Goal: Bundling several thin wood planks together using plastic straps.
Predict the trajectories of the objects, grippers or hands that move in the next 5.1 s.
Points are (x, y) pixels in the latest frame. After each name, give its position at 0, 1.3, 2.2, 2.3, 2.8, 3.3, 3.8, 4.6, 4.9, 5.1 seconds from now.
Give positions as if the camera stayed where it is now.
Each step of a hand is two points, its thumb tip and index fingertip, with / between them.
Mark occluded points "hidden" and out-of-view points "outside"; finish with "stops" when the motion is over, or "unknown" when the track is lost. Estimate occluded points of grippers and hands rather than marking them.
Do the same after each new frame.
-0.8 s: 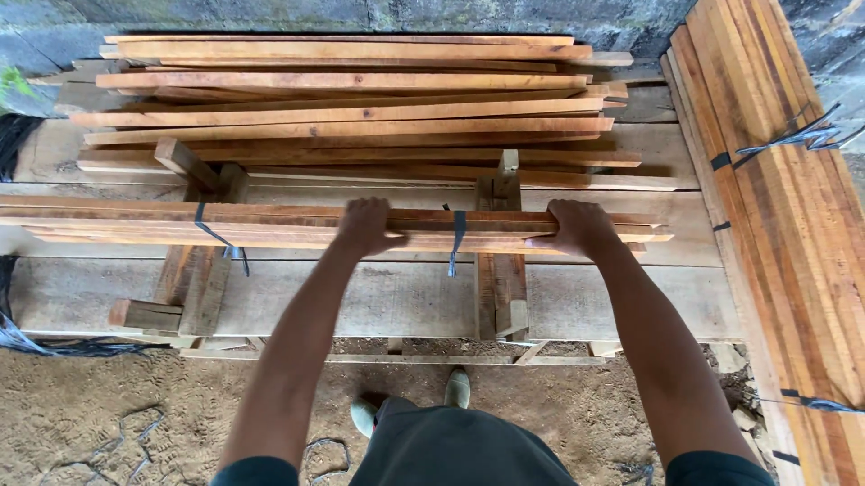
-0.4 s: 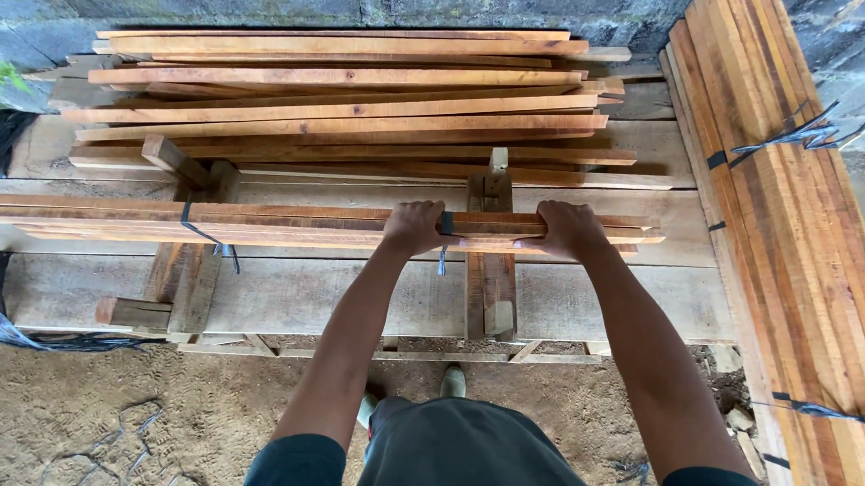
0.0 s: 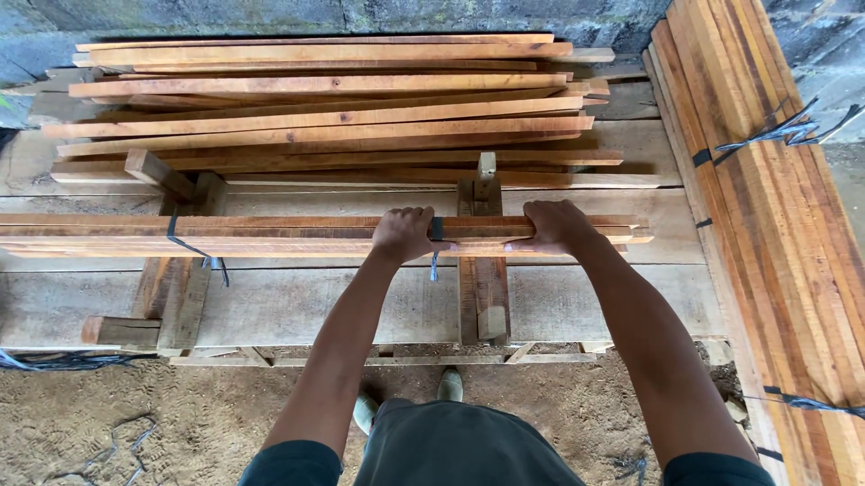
strapped bundle of thin wood planks: (307, 236) (316, 230) (325, 230) (325, 229) (325, 224) (322, 228) (293, 233) (233, 238) (225, 237) (233, 237)
left hand: (448, 250)/(423, 221) (302, 243)/(277, 213) (296, 244)/(278, 211) (297, 244)/(278, 210) (295, 238)/(281, 201) (177, 240)/(158, 202) (135, 249)/(118, 206) (48, 238)/(43, 205) outside/(17, 199) outside/(23, 194)
right hand: (512, 249)/(531, 225) (488, 242)/(511, 216) (339, 244)/(359, 216) (338, 243)/(358, 214) (337, 241)/(358, 210) (336, 244)/(358, 212) (179, 247)/(199, 212) (168, 248)/(181, 217) (129, 244)/(176, 213) (94, 245)/(144, 210)

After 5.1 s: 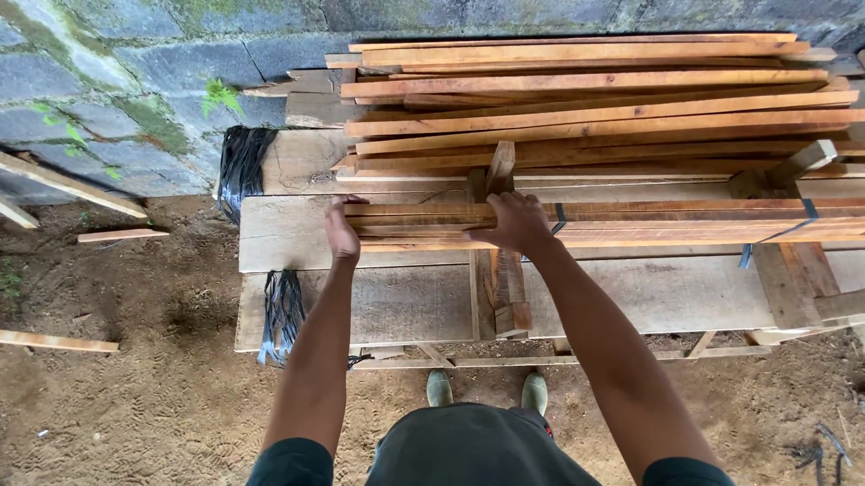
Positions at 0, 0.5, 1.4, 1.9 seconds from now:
left hand: (339, 193)/(353, 193) (345, 208)/(348, 207) (340, 215)/(351, 213) (342, 204)/(346, 204)
right hand: (466, 239)/(491, 205) (421, 240)/(451, 219) (426, 241)/(452, 210) (425, 236)/(452, 208)

